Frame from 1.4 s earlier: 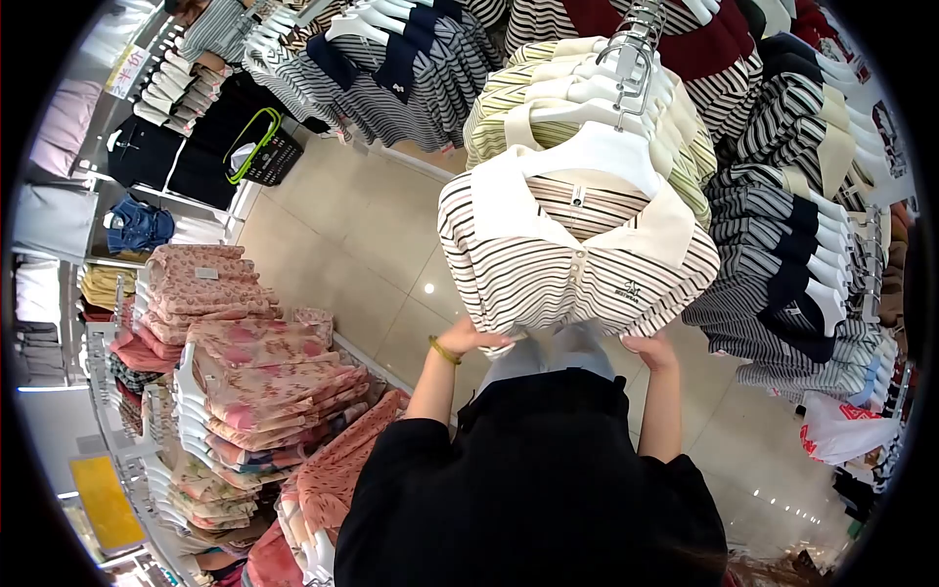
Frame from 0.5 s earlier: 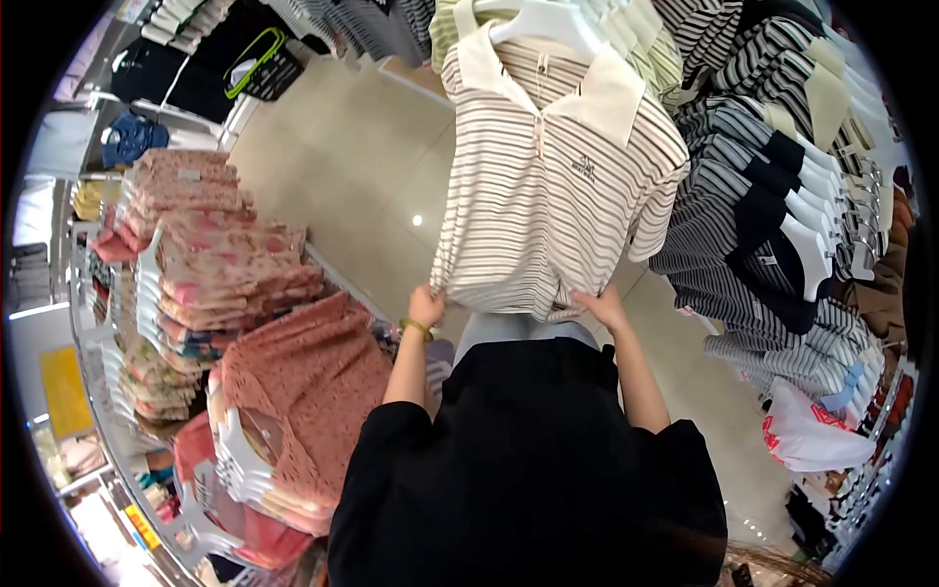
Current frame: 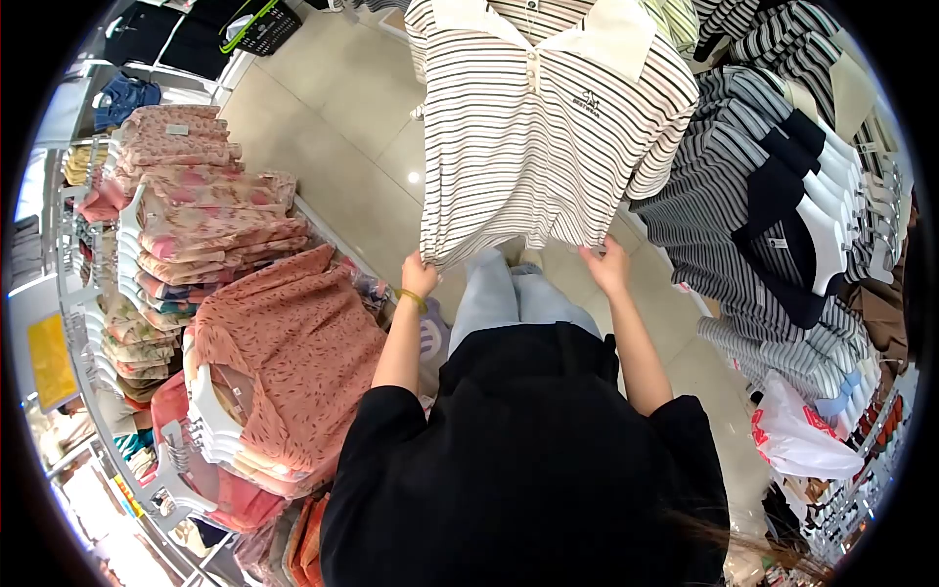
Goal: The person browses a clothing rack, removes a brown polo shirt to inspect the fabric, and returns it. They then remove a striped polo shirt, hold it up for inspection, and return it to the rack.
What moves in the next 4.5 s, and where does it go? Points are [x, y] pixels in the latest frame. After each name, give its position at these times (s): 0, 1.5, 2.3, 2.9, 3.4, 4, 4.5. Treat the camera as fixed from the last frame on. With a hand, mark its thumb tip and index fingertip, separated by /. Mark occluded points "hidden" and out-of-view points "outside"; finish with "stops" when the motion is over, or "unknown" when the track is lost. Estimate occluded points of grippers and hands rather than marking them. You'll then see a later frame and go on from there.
cream polo shirt with dark brown stripes: [528, 125] [534, 147] stops
left hand: [427, 263]/[430, 250] [403, 260]/[408, 257] [394, 238]/[405, 231] [391, 257]/[402, 260] [403, 252]/[404, 252] [385, 253]/[394, 242] [455, 276]/[451, 262]
right hand: [582, 246]/[593, 238] [609, 264]/[612, 258] [605, 267]/[606, 268] [601, 272]/[614, 263] [611, 273]/[620, 269] [606, 274]/[609, 277] [614, 268]/[611, 267]

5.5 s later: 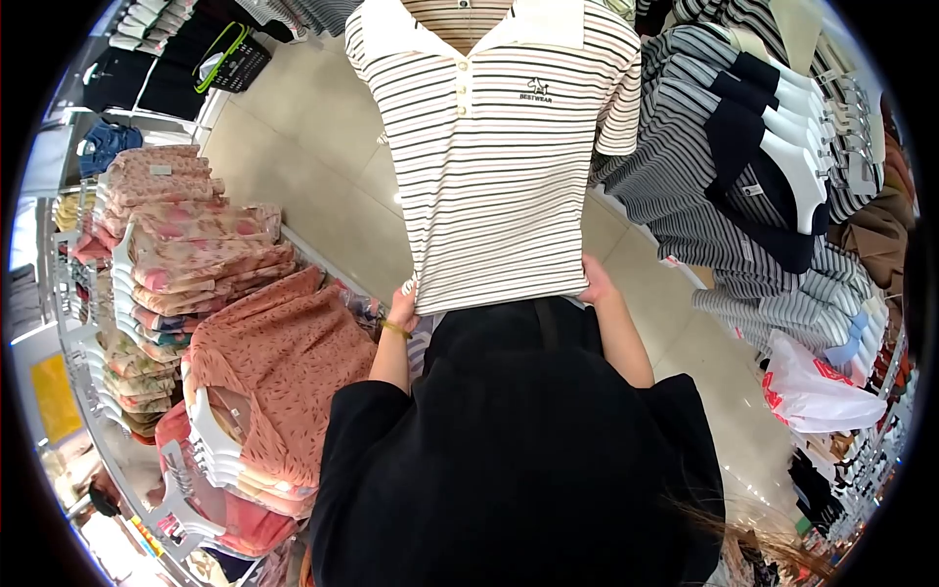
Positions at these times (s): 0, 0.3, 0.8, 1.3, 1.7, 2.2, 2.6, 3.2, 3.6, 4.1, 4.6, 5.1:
cream polo shirt with dark brown stripes: [493, 158] [486, 153] [492, 156] [490, 155] [489, 148] [488, 137] [479, 91] [479, 91] [479, 91] [479, 91] [471, 58] [452, 43]
green striped polo shirt: hidden hidden hidden hidden hidden hidden hidden outside outside outside outside [561, 16]
left hand: [419, 281]/[423, 276] [430, 288]/[431, 274] [441, 286]/[443, 274] [433, 286]/[435, 279] [411, 281]/[410, 262] [399, 276]/[404, 261] [401, 262]/[403, 261] [354, 217]/[357, 214] [373, 160]/[373, 157] [403, 114]/[402, 110] outside outside
right hand: [571, 250]/[553, 249] [575, 246]/[564, 233] [567, 247]/[554, 244] [560, 250]/[555, 247] [580, 248]/[575, 246] [589, 243]/[584, 241] [570, 216]/[574, 215] [567, 11]/[573, 0] [529, 6]/outside outside outside [600, 51]/[614, 51]

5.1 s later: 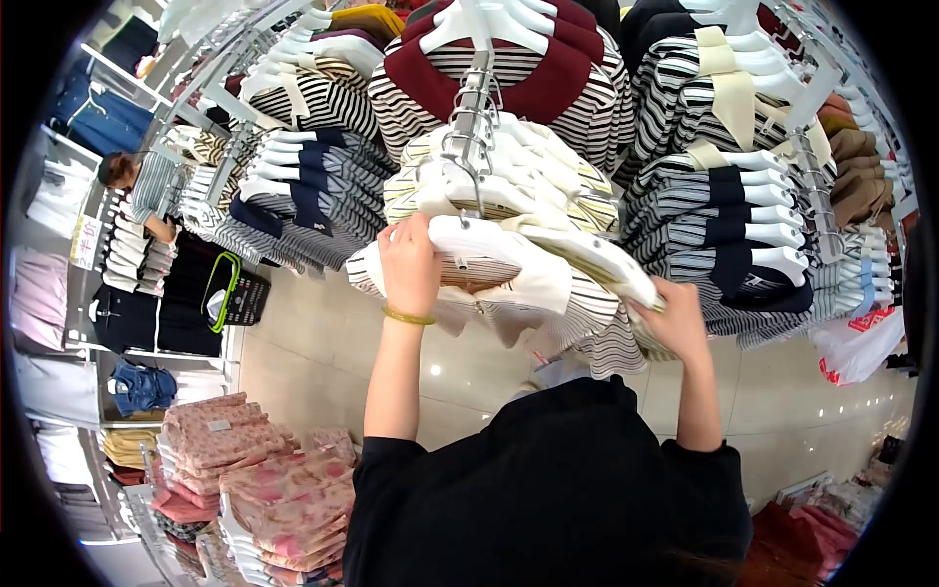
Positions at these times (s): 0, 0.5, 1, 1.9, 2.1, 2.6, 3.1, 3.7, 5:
cream polo shirt with dark brown stripes: [484, 291] [489, 264] [506, 232] [486, 209] stops
green striped polo shirt: [594, 279] [733, 319] [758, 356] [671, 379] [570, 319] [483, 275] [479, 285] [476, 294] [506, 321]
left hand: [432, 241]/[433, 224] [448, 225]/[442, 204] [453, 184]/[451, 181] [509, 300]/[518, 266] [469, 332]/[483, 299] [383, 308]/[395, 293] [386, 298]/[396, 284] [374, 307]/[387, 299] [451, 366]/[441, 351]
right hand: [635, 301]/[641, 289] [821, 399]/[835, 388] [841, 455]/[853, 456] [818, 370]/[831, 355] [694, 275]/[700, 253] [546, 217]/[558, 199] [564, 228]/[567, 224] [582, 237]/[586, 238] [594, 351]/[597, 320]

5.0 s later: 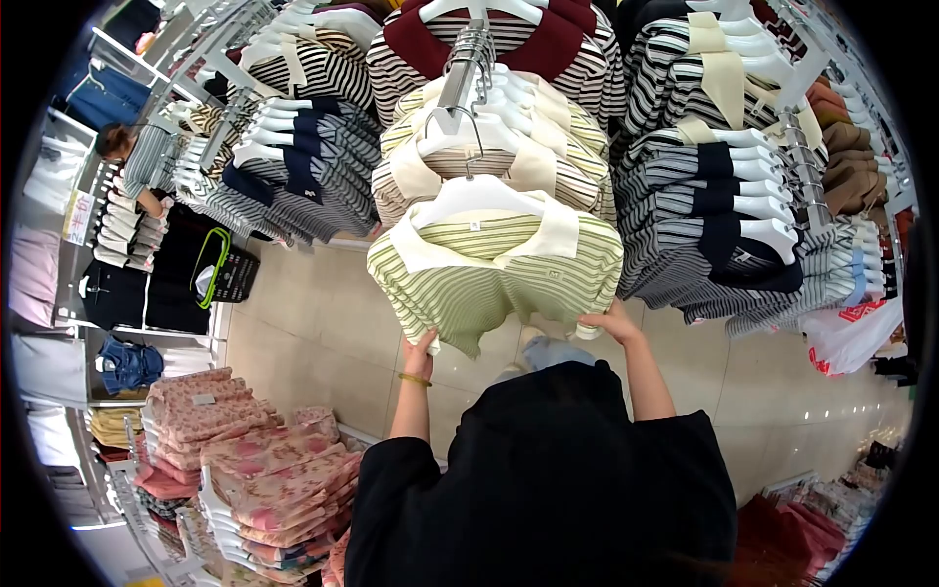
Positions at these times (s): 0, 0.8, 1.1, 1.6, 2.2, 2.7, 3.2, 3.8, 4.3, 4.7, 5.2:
green striped polo shirt: [491, 286] [510, 251] [504, 253] [499, 249] [506, 248] [499, 277] [500, 303] [515, 317] [524, 320] [522, 342] [536, 365]
left hand: [435, 331]/[426, 317] [518, 277]/[519, 264] [514, 287]/[518, 273] [432, 232]/[412, 213] [421, 241]/[411, 220] [444, 322]/[441, 298] [442, 347]/[447, 344] [488, 422]/[494, 406] [491, 431]/[491, 420] [478, 451]/[483, 445] [473, 470]/[472, 461]
right hand: [580, 320]/[584, 289] [579, 314]/[581, 299] [576, 318]/[578, 304] [593, 286]/[604, 269] [588, 255]/[599, 229] [572, 315]/[581, 278] [575, 346]/[581, 316] [564, 376]/[550, 374] [601, 399]/[591, 388] [602, 434]/[600, 418] [620, 454]/[623, 419]

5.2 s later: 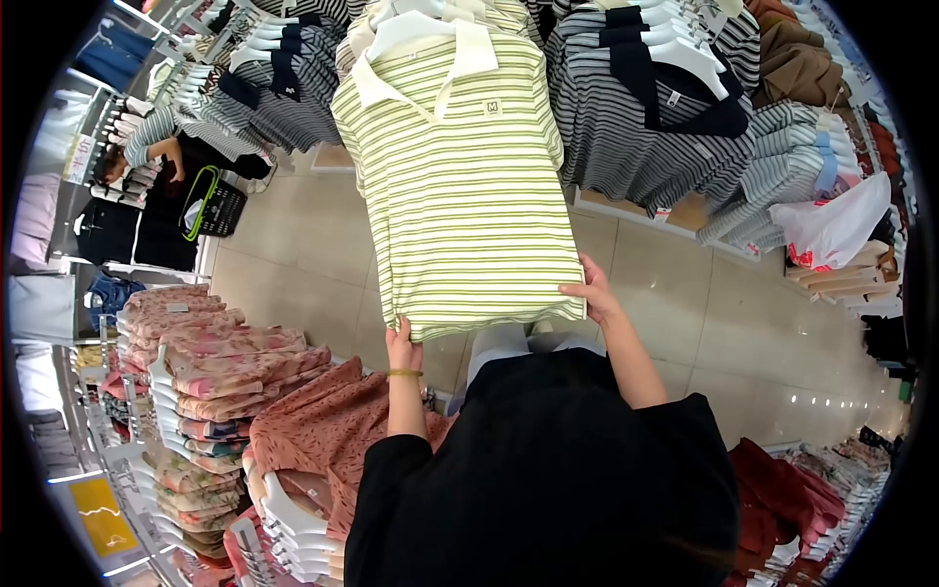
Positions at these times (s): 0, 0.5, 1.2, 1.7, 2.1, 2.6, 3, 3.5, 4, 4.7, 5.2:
left hand: [403, 317]/[403, 307] [403, 321]/[400, 310] [400, 317]/[411, 304] [401, 320]/[404, 309] [404, 320]/[409, 308] [414, 325]/[408, 312] [419, 329]/[411, 313] [417, 333]/[413, 313] [413, 335]/[404, 312] [401, 319]/[402, 316] [415, 314]/[423, 310]
right hand: [561, 288]/[563, 254] [567, 279]/[568, 268] [578, 276]/[578, 261] [589, 268]/[585, 259] [593, 266]/[584, 258] [594, 266]/[589, 255] [596, 267]/[596, 260] [598, 269]/[600, 263] [596, 276]/[593, 254] [592, 270]/[595, 259] [573, 276]/[571, 268]

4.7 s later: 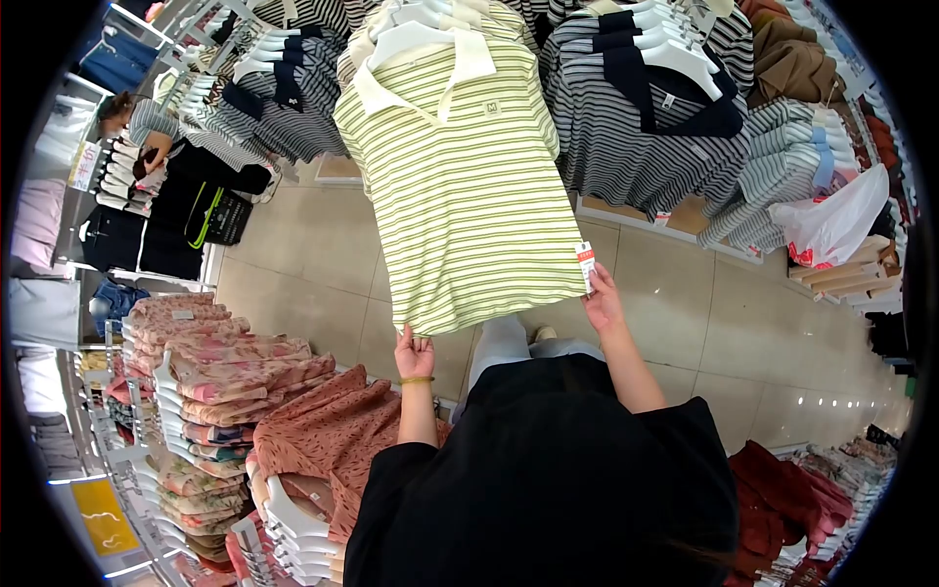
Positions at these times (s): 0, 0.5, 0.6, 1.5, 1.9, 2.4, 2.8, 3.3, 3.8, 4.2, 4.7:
green striped polo shirt: [465, 185] [458, 181] [451, 180] [448, 178] [445, 169] [437, 147] [414, 112] [399, 105] [404, 89] stops
left hand: [404, 325]/[404, 322] [417, 319]/[425, 316] [433, 314]/[442, 310] [489, 336]/[487, 321] [499, 335]/[497, 321] [437, 285]/[423, 293] [395, 222]/[384, 232] [368, 178]/[354, 188] [373, 137]/[362, 148] [373, 122]/[379, 119] [378, 132]/[378, 124]
right hand: [592, 274]/[595, 263] [573, 280]/[570, 273] [550, 290]/[546, 280] [503, 325]/[500, 316] [503, 306]/[496, 290] [510, 245]/[504, 239] [455, 196]/[473, 198] [410, 154]/[415, 151] [416, 126]/[417, 128] [430, 102]/[427, 111] [429, 99]/[428, 108]

